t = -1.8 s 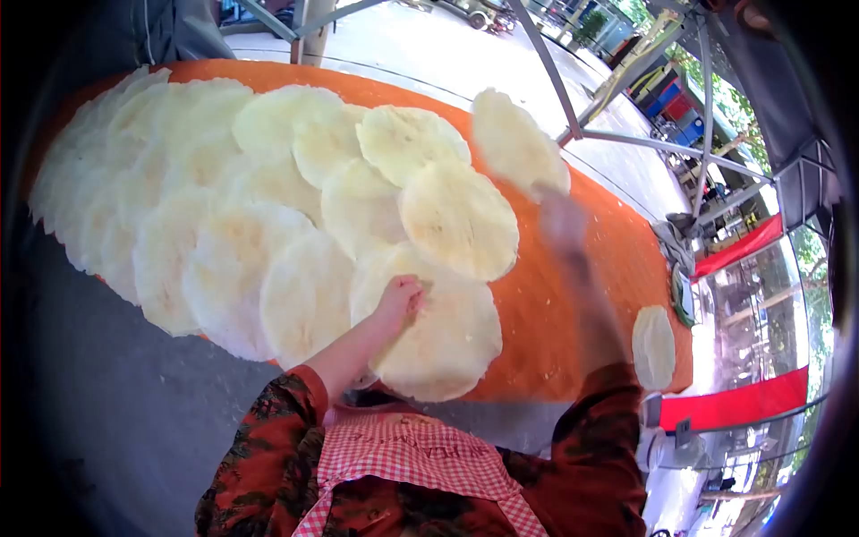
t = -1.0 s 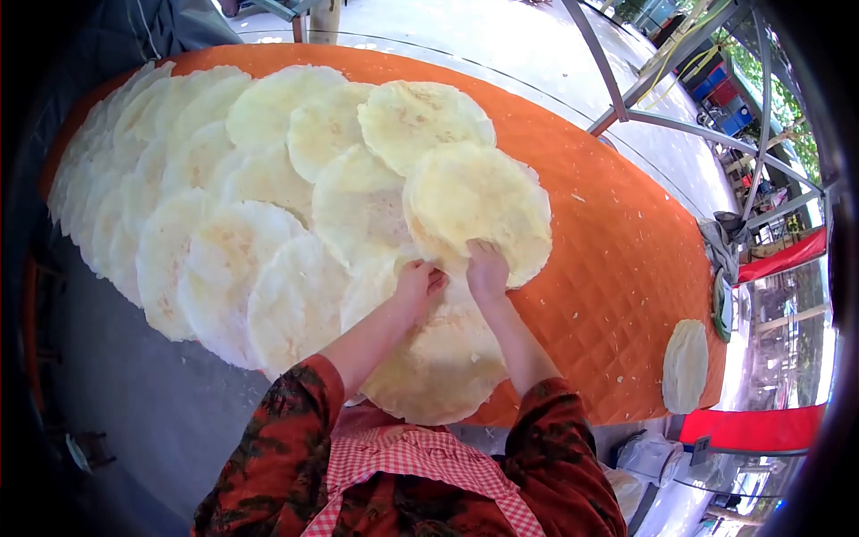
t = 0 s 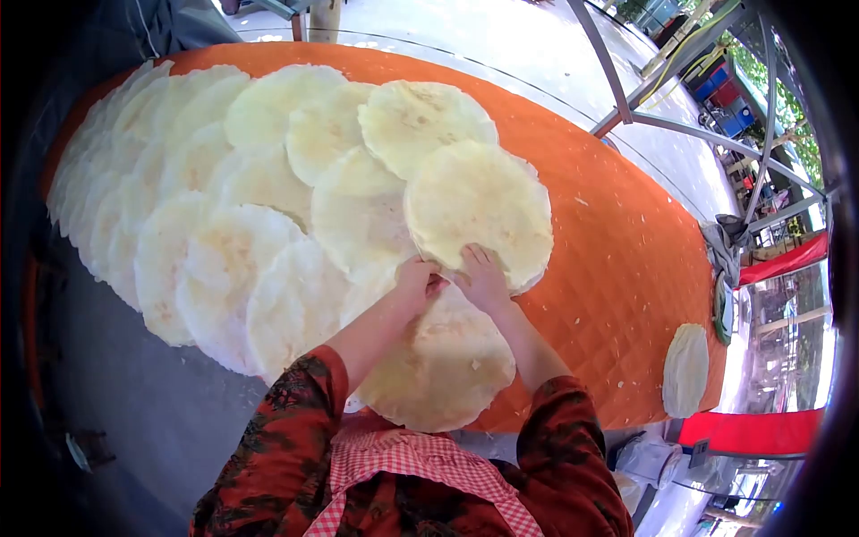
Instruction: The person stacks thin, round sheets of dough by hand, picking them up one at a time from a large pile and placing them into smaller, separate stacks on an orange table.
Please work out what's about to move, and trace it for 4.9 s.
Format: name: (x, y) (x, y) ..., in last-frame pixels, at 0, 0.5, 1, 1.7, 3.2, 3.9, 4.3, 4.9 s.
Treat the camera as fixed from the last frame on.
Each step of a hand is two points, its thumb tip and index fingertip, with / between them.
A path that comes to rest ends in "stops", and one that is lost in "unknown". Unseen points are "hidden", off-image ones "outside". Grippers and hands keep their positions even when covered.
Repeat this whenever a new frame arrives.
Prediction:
stack of round dough sheets: (479, 215) (478, 216) (477, 221) (417, 350) (426, 350) (424, 367) (460, 373) (505, 341)
left hand: (438, 268)/(438, 259) (437, 268)/(439, 259) (440, 268)/(440, 258) (359, 381)/(356, 372) (361, 368)/(355, 355) (386, 386)/(375, 372) (415, 423)/(407, 398) (453, 353)/(451, 338)
right hand: (459, 274)/(465, 250) (467, 270)/(463, 255) (461, 270)/(465, 255) (415, 405)/(407, 392) (493, 387)/(499, 371) (385, 354)/(424, 335) (479, 333)/(474, 293) (571, 366)/(562, 355)

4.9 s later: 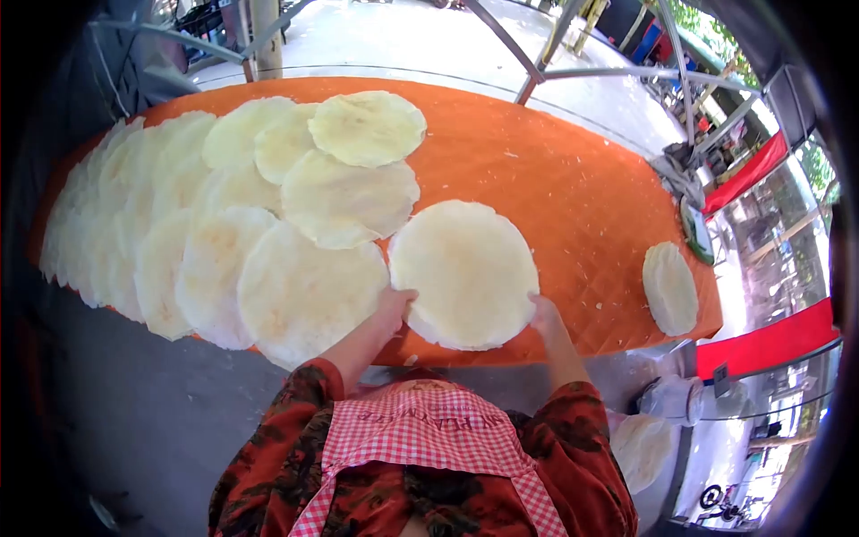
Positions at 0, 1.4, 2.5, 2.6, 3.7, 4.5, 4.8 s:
stack of round dough sheets: (463, 274) (518, 280) (509, 280) (509, 280) (518, 280) stops
left hand: (417, 290)/(414, 281) (463, 288)/(463, 288) (462, 303)/(458, 290) (463, 302)/(458, 291) (466, 304)/(455, 294) (465, 302)/(449, 287) (502, 335)/(510, 299)
right hand: (534, 286)/(524, 282) (480, 340)/(491, 305) (509, 312)/(507, 306) (543, 275)/(537, 270) (494, 329)/(496, 309) (491, 231)/(495, 218) (489, 232)/(493, 216)

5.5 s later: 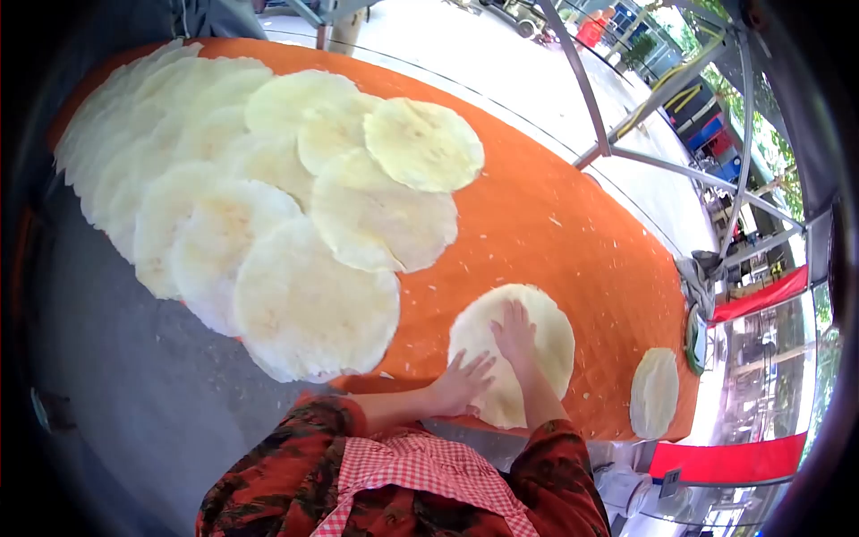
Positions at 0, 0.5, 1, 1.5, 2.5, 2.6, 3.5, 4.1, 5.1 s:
stack of round dough sheets: (511, 354) (491, 348) stops
bunch of thin round dough sheets: (424, 144) (424, 144) (424, 141) (387, 206) (318, 280) (316, 296) (299, 295) (257, 242) (227, 229)
left hand: (477, 409)/(494, 379) (322, 323)/(319, 314) (321, 264)/(314, 249) (332, 246)/(329, 242) (232, 329)/(227, 318) (241, 339)/(235, 330) (230, 325)/(241, 321) (178, 270)/(172, 261) (167, 248)/(170, 249)
right hand: (494, 325)/(508, 305) (405, 205)/(417, 186) (423, 162)/(421, 152) (368, 240)/(361, 229) (294, 330)/(291, 323) (296, 349)/(292, 339) (246, 335)/(259, 315) (205, 275)/(210, 264) (183, 235)/(188, 218)

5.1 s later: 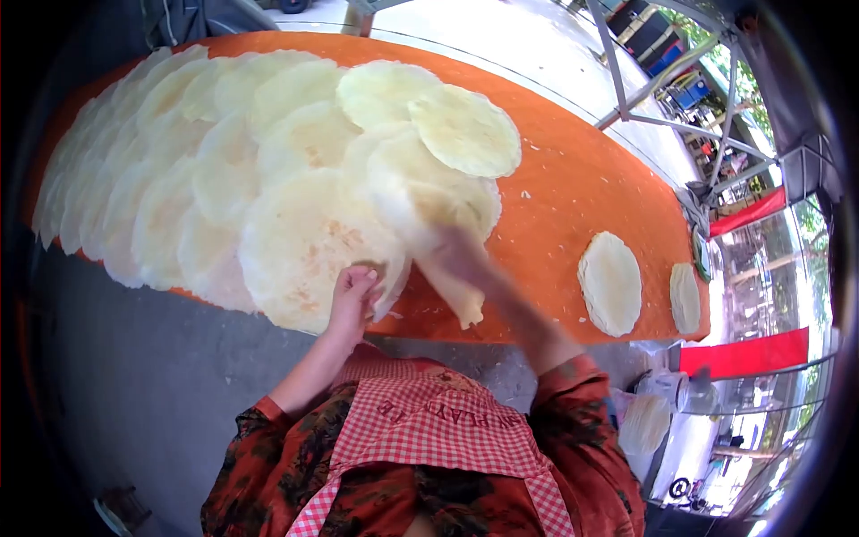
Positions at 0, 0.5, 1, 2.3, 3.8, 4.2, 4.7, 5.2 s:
bunch of thin round dough sheets: (432, 235) (478, 268) (485, 267) (522, 276) (630, 285) (627, 285) hidden hidden
left hand: (372, 274)/(369, 274) (433, 276)/(427, 260) (436, 277)/(433, 268) (476, 289)/(465, 283) (622, 302)/(617, 298) (612, 309)/(605, 307) (598, 277)/(587, 256) (587, 268)/(584, 267)
right hand: (429, 253)/(423, 233) (533, 297)/(531, 286) (535, 293)/(537, 283) (563, 292)/(559, 282) (645, 289)/(643, 280) (648, 287)/(646, 278) (632, 299)/(640, 293) (596, 286)/(608, 268)

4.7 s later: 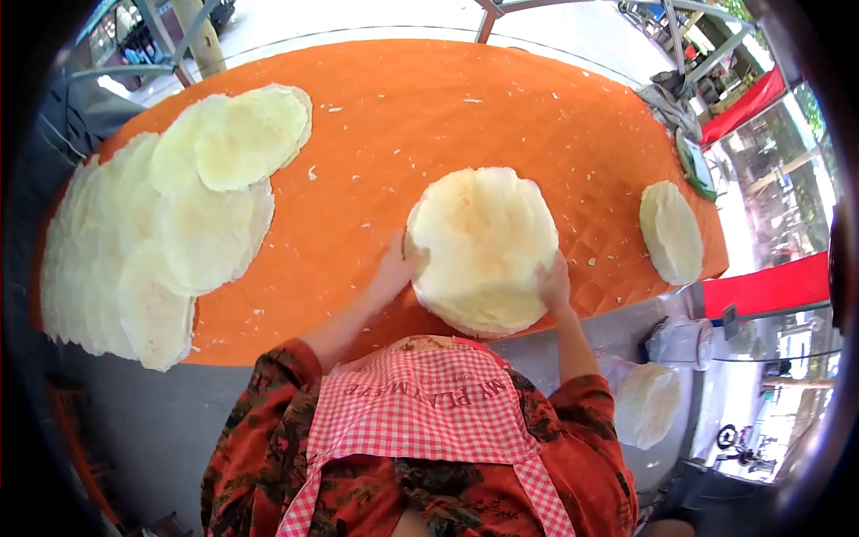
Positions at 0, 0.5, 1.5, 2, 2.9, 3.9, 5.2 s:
left hand: (418, 256)/(397, 228) (409, 245)/(407, 244) (419, 239)/(417, 238) (433, 232)/(436, 229) (424, 261)/(421, 257) (475, 320)/(487, 283) (475, 227)/(462, 188)
right hand: (540, 265)/(560, 250) (412, 272)/(430, 239) (429, 256)/(432, 241) (429, 337)/(429, 330) (524, 317)/(519, 327) (498, 299)/(520, 272) (497, 202)/(508, 176)

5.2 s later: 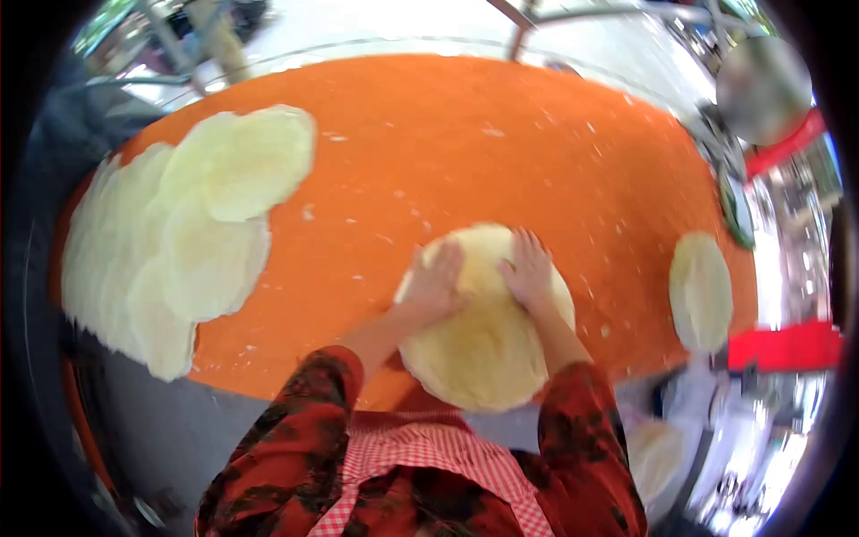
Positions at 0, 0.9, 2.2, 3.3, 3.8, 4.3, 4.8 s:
stack of round dough sheets: (485, 317) (507, 299) stops
bunch of thin round dough sheets: (258, 162) (251, 166) (259, 166) (221, 248) (210, 241) (203, 251) (217, 213)
left hand: (471, 296)/(461, 249) (235, 332)/(233, 326) (233, 329)/(230, 326) (175, 293)/(175, 281) (163, 298)/(162, 293) (164, 304)/(168, 296) (142, 292)/(150, 281)
right hand: (503, 263)/(520, 233) (218, 225)/(214, 205) (236, 217)/(226, 201) (194, 303)/(190, 290) (170, 268)/(168, 254) (172, 302)/(170, 290) (159, 215)/(167, 211)

